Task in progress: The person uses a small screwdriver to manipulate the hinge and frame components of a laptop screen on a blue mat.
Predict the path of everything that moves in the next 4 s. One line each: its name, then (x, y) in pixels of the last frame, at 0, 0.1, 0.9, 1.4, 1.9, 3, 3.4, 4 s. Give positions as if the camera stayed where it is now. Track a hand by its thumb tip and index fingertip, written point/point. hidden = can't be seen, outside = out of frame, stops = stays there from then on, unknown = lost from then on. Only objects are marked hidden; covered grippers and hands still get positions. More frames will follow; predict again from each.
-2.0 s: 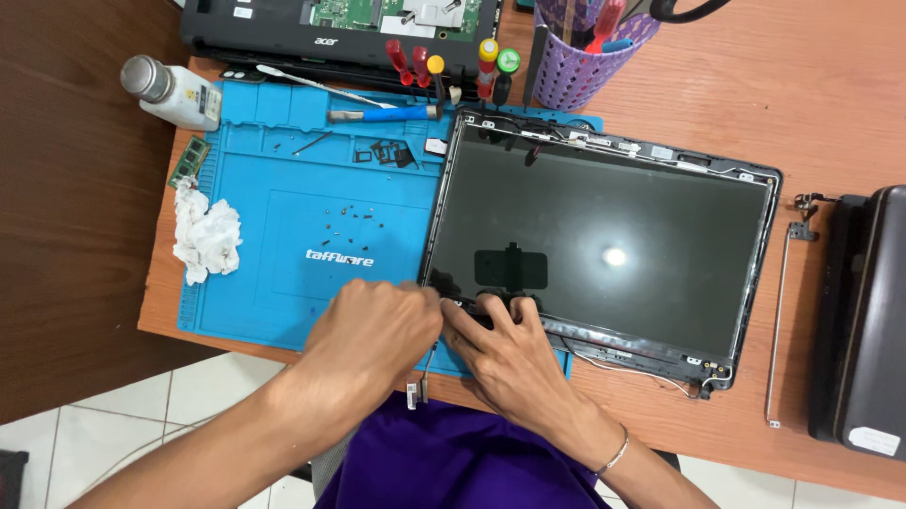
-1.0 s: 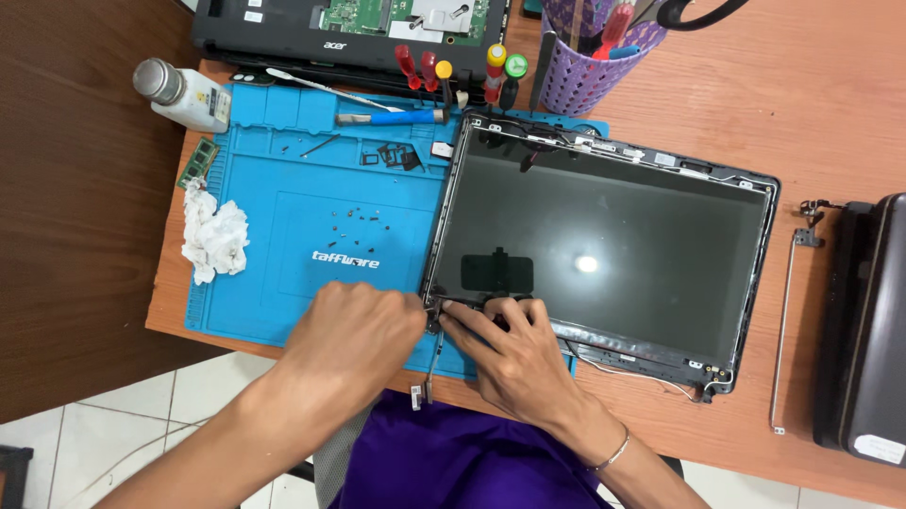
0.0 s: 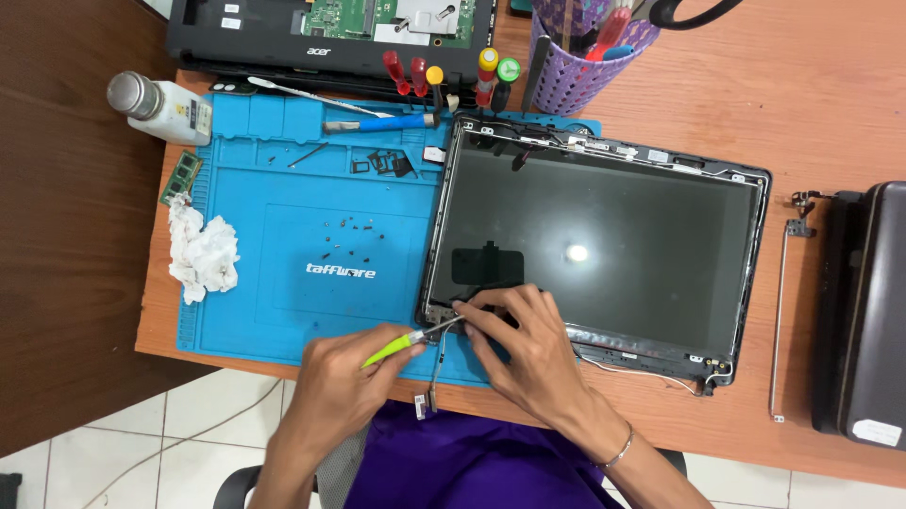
small lime-green screwdriver: (408, 341) (384, 345) (347, 337) (352, 341) (395, 357) (430, 347) (425, 349) (406, 341)
left hand: (420, 350)/(414, 332) (409, 348)/(408, 333) (391, 338)/(389, 334) (393, 341)/(393, 337) (420, 354)/(421, 341) (426, 347)/(431, 323) (395, 347)/(430, 320) (362, 339)/(418, 317)
right hand: (473, 332)/(459, 302) (465, 327)/(460, 305) (419, 324)/(412, 326) (428, 322)/(411, 333) (480, 351)/(480, 333) (475, 352)/(457, 317) (478, 356)/(455, 316) (481, 357)/(453, 317)

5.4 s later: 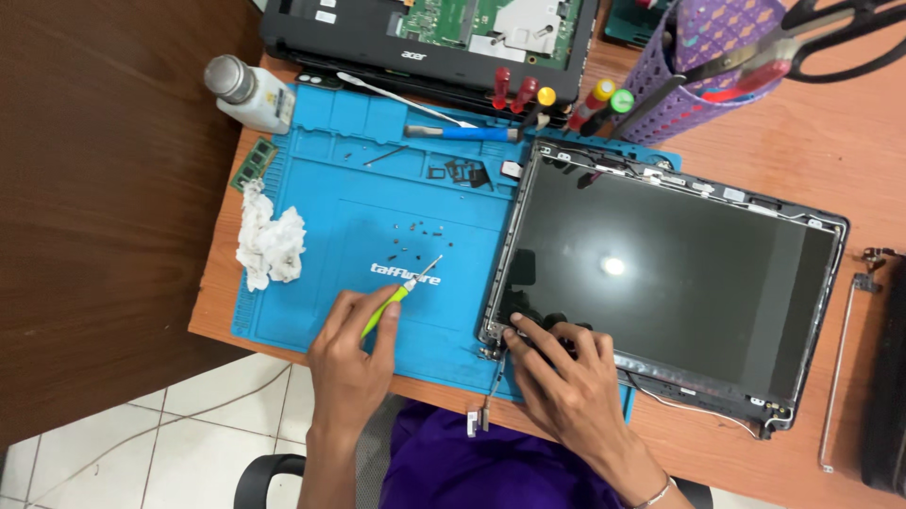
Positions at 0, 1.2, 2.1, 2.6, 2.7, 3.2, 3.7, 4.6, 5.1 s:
small lime-green screwdriver: (401, 293) (396, 253) (475, 329) (480, 338) (480, 341) (474, 347) (473, 353) (470, 334) hidden
left hand: (392, 308)/(394, 290) (386, 265)/(386, 252) (451, 333)/(454, 321) (454, 347)/(458, 329) (455, 350)/(459, 330) (455, 356)/(457, 335) (458, 367)/(453, 351) (444, 355)/(454, 344) (450, 367)/(473, 340)
right hand: (521, 363)/(510, 332) (519, 348)/(511, 327) (525, 334)/(526, 323) (534, 338)/(535, 329) (533, 339)/(534, 330) (524, 347)/(526, 338) (519, 354)/(522, 330) (515, 372)/(507, 338) (516, 371)/(509, 337)

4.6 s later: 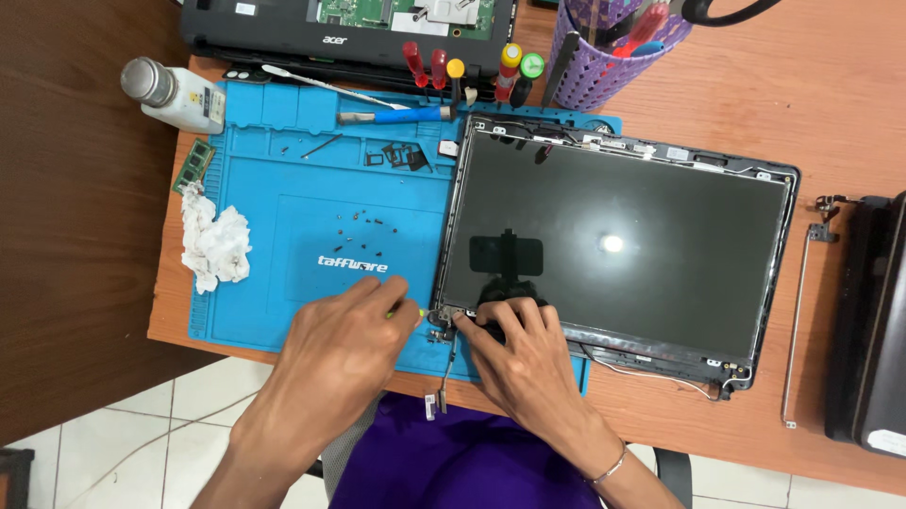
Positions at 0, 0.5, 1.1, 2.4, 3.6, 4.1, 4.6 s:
small lime-green screwdriver: (413, 314) hidden hidden hidden (330, 290) (320, 295) (395, 351)
left hand: (388, 336)/(397, 325) (396, 348)/(416, 319) (420, 339)/(417, 326) (371, 342)/(398, 312) (317, 303)/(308, 291) (306, 308)/(298, 305) (389, 363)/(390, 331)
right hand: (473, 350)/(461, 316) (474, 348)/(462, 315) (474, 366)/(465, 334) (476, 370)/(455, 318) (389, 289)/(388, 274) (410, 258)/(392, 231) (485, 342)/(459, 312)

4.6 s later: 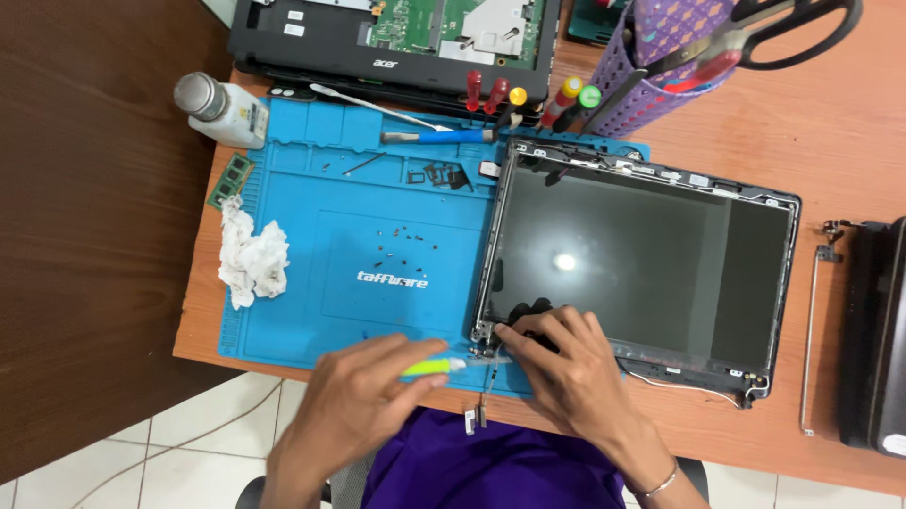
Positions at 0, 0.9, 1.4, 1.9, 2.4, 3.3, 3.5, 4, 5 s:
small lime-green screwdriver: (440, 366) (482, 373) (445, 336) (461, 340) (473, 341) hidden hidden hidden hidden
left hand: (435, 379)/(435, 347) (457, 376)/(471, 350) (431, 347)/(413, 350) (448, 352)/(425, 355) (438, 376)/(451, 357) (455, 365)/(455, 350) (471, 358)/(469, 343) (468, 367)/(479, 358) (475, 364)/(474, 353)
right hand: (523, 357)/(500, 327) (518, 380)/(494, 338) (524, 385)/(498, 333) (523, 384)/(498, 335) (524, 384)/(498, 334) (527, 382)/(507, 340) (524, 386)/(507, 343) (525, 388)/(516, 358) (528, 388)/(512, 351)

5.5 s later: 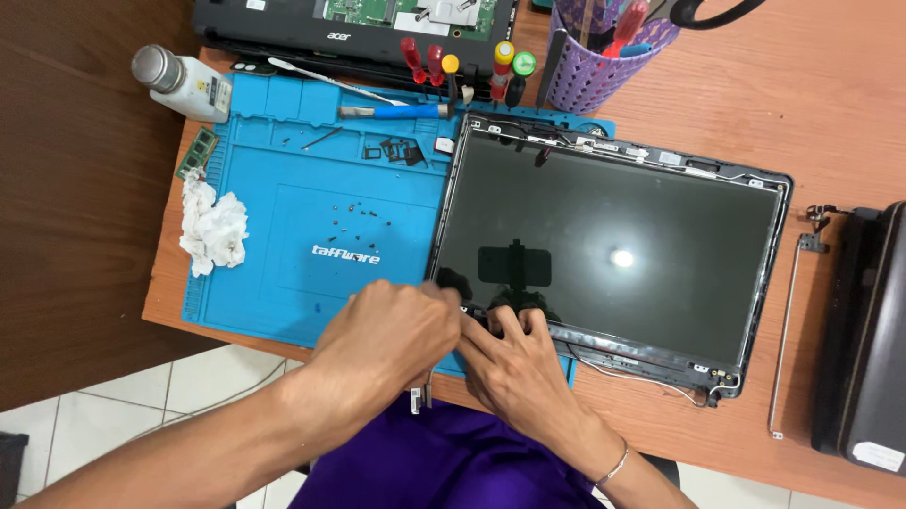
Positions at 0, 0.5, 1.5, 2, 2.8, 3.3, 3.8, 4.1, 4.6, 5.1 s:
left hand: (417, 336)/(416, 327) (405, 363)/(400, 349) (414, 345)/(413, 339) (418, 339)/(417, 332) (414, 342)/(412, 327) (410, 336)/(413, 325) (409, 349)/(425, 331) (418, 342)/(421, 328) (423, 330)/(423, 326) (411, 345)/(417, 332)

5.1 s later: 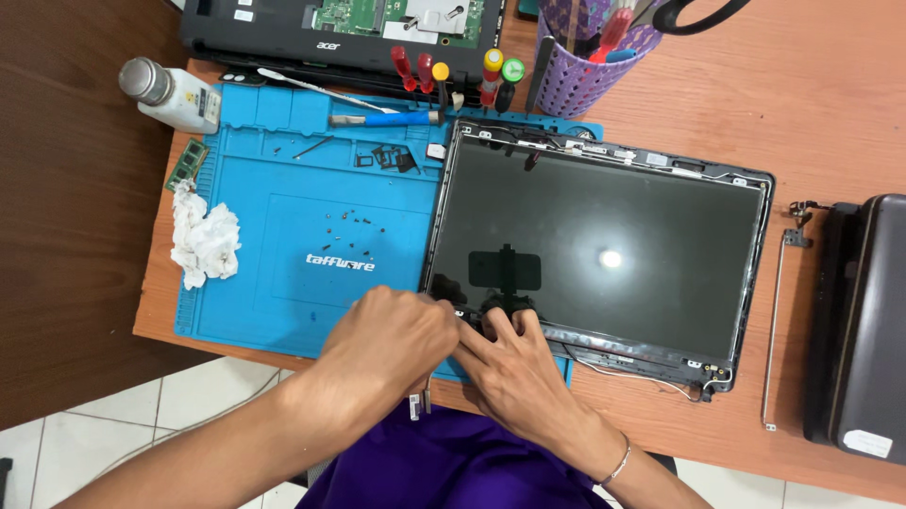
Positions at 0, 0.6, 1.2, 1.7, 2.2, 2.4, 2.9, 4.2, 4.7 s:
small lime-green screwdriver: hidden hidden hidden hidden hidden (398, 317) (386, 302) stops
left hand: (408, 348)/(414, 335) (412, 333)/(409, 329) (392, 345)/(401, 321) (376, 343)/(386, 320) (364, 347)/(381, 319) (377, 333)/(372, 318) (408, 316)/(414, 328) (411, 313)/(419, 328) (412, 338)/(421, 325)
right hand: (472, 387)/(460, 348) (472, 386)/(452, 338) (472, 386)/(442, 323) (474, 380)/(444, 326) (478, 377)/(444, 324) (474, 373)/(441, 320) (480, 358)/(442, 319) (427, 332)/(422, 314) (431, 325)/(427, 313)

